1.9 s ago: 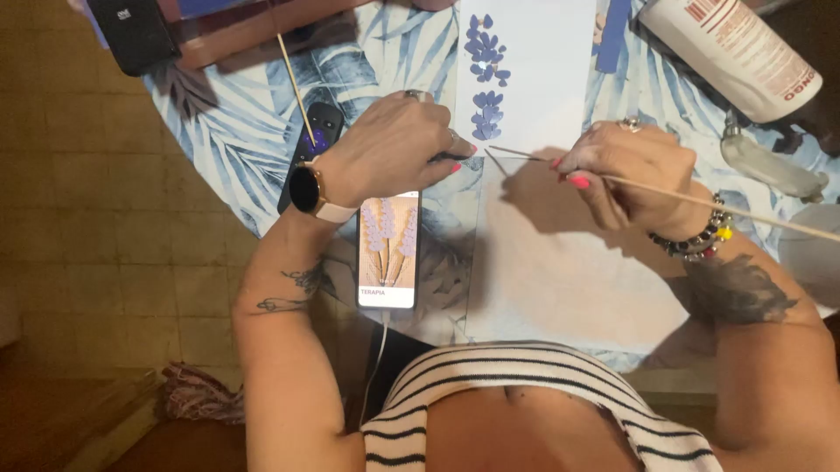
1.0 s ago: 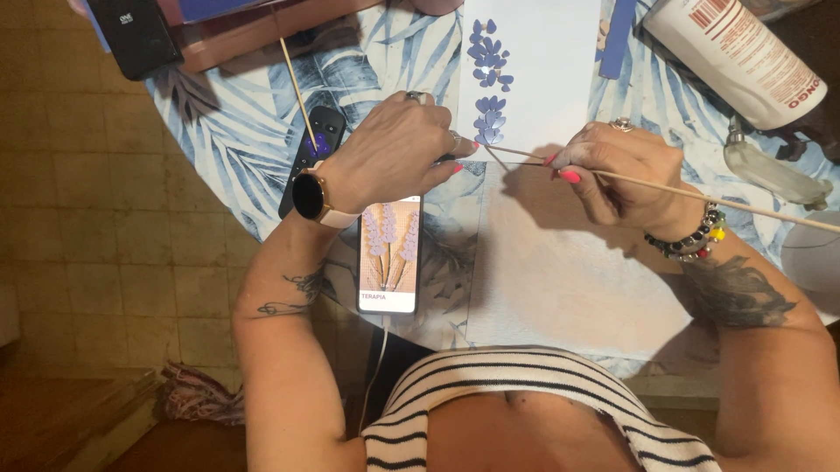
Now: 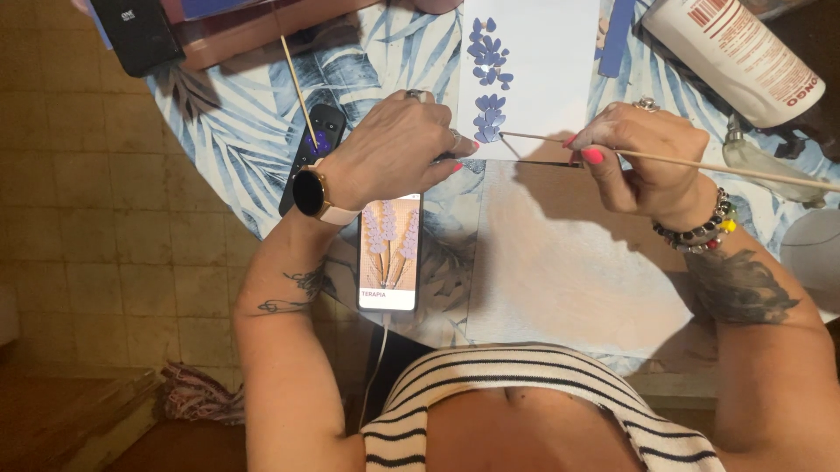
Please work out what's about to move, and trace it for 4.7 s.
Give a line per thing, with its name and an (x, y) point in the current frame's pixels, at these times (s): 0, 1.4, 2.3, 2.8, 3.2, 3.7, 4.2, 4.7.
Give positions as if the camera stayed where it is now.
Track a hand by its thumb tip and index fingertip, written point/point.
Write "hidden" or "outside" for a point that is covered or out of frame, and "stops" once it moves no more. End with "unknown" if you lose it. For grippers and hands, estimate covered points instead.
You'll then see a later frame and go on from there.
long wooden skewer: (680, 161) (681, 152) (664, 178) (665, 178) (669, 169) (662, 154) (662, 141) (675, 141)
left hand: (457, 163)/(471, 149) (456, 160)/(473, 146) (454, 159)/(470, 148) (454, 161)/(468, 147) (457, 158)/(468, 142) (444, 139)/(432, 139) (438, 122)/(426, 137) (458, 143)/(461, 141)
right hand: (589, 144)/(576, 152) (589, 137)/(577, 146) (573, 159)/(557, 167) (571, 158)/(557, 161) (587, 153)/(571, 163) (592, 140)/(571, 143) (621, 142)/(597, 141) (608, 134)/(586, 134)

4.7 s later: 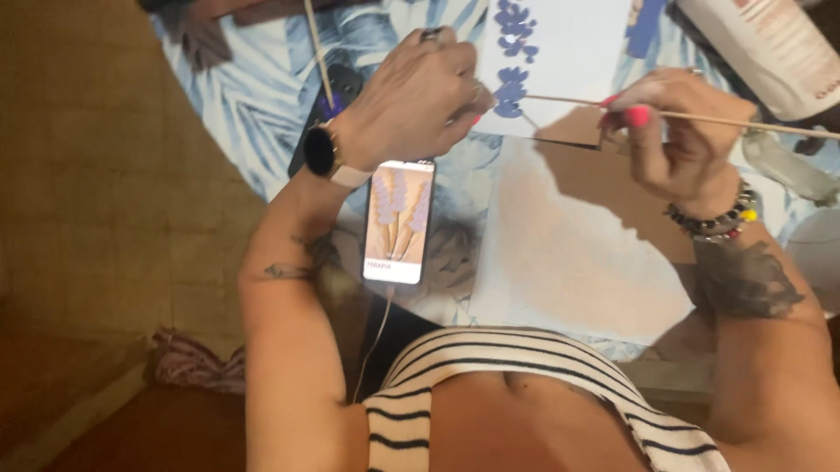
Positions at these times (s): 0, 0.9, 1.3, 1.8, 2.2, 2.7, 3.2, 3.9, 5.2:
long wooden skewer: (702, 118) (706, 129) (700, 127) (693, 122) (692, 124) (689, 125) (706, 118) (700, 129) (688, 131)
right hand: (634, 107)/(609, 109) (612, 103)/(588, 113) (607, 106)/(586, 115) (604, 104)/(582, 115) (601, 105)/(581, 114) (601, 105)/(579, 116) (630, 102)/(601, 113) (619, 110)/(596, 125) (604, 113)/(577, 118)

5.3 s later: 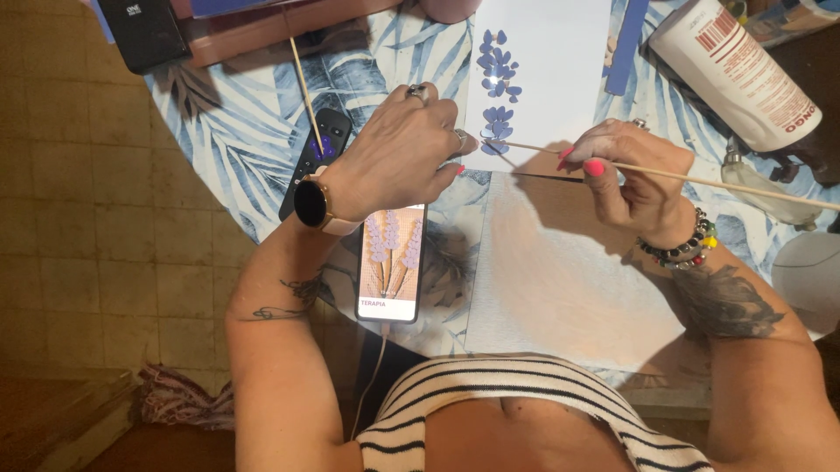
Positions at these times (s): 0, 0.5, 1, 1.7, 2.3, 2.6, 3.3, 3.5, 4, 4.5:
right hand: (592, 156)/(567, 163) (601, 158)/(576, 168) (594, 160)/(568, 162) (589, 163)/(564, 164) (616, 154)/(588, 157) (609, 154)/(585, 157) (609, 156)/(586, 160) (612, 154)/(591, 154) (594, 158)/(570, 157) (595, 155)/(569, 158)

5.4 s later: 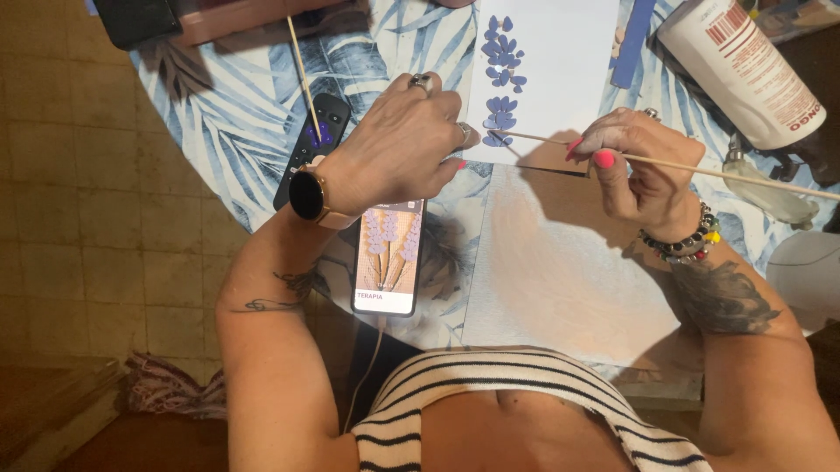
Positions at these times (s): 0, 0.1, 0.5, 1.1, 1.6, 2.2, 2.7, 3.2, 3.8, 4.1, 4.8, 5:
long wooden skewer: (668, 164) (669, 163) (669, 163) (681, 167) (696, 148) (692, 149) (688, 145) (688, 144) (687, 146) (687, 147) (682, 154) (682, 153)
left hand: (464, 159)/(465, 145) (462, 157)/(465, 143) (461, 157)/(467, 143) (464, 165)/(466, 144) (463, 162)/(469, 133) (462, 158)/(471, 125) (463, 158)/(470, 123) (462, 158)/(468, 127) (462, 159)/(468, 128) (462, 160)/(468, 130) (463, 164)/(471, 125) (464, 163)/(472, 124)
right hand: (601, 148)/(574, 152) (602, 149)/(574, 151) (603, 149)/(575, 151) (617, 149)/(586, 160) (634, 133)/(605, 146) (623, 127)/(590, 131) (618, 126)/(588, 130) (618, 125)/(589, 127) (617, 124)/(588, 129) (617, 127)/(588, 129) (608, 135)/(585, 140) (606, 135)/(582, 140)

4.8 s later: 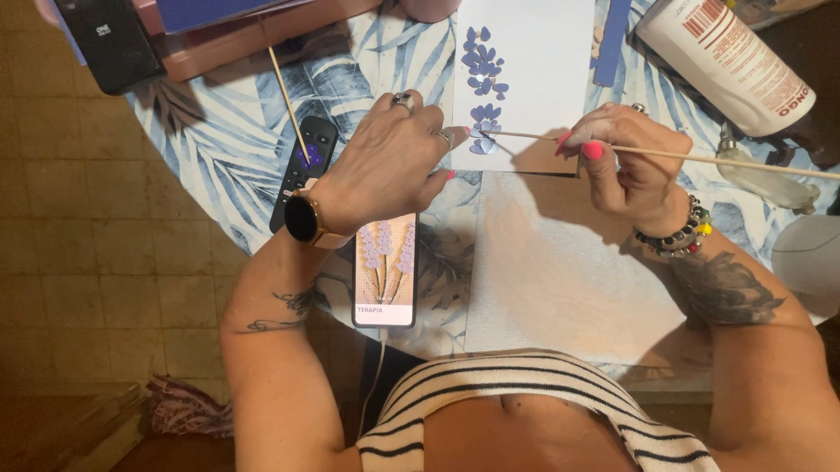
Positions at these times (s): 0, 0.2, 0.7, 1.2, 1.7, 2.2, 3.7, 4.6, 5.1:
long wooden skewer: (661, 153) (661, 152) (679, 140) (678, 146) (655, 157) (655, 157) (658, 155) stops
left hand: (450, 175)/(456, 137) (452, 174)/(457, 136) (450, 173)/(454, 139) (448, 173)/(453, 140) (445, 170)/(452, 143) (443, 171)/(449, 144) (447, 172)/(456, 115) (442, 170)/(435, 144) (444, 170)/(434, 144)
right hand: (586, 140)/(566, 145) (584, 139)/(563, 145) (615, 128)/(586, 134) (605, 139)/(581, 143) (569, 149)/(554, 142) (571, 147)/(552, 144) (577, 134)/(554, 135) (579, 139)/(560, 133) (579, 137)/(562, 131)

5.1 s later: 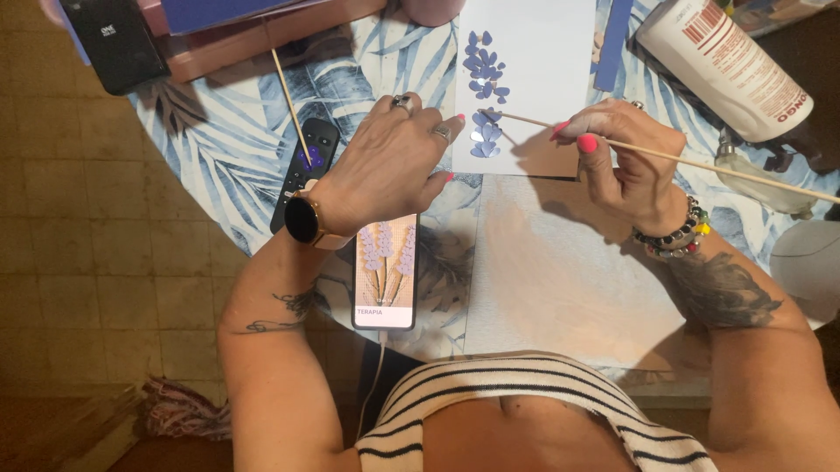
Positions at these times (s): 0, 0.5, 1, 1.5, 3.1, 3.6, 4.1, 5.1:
left hand: (445, 173)/(436, 147) (450, 175)/(456, 118) stops
right hand: (580, 141)/(563, 135) (598, 123)/(573, 125) stops

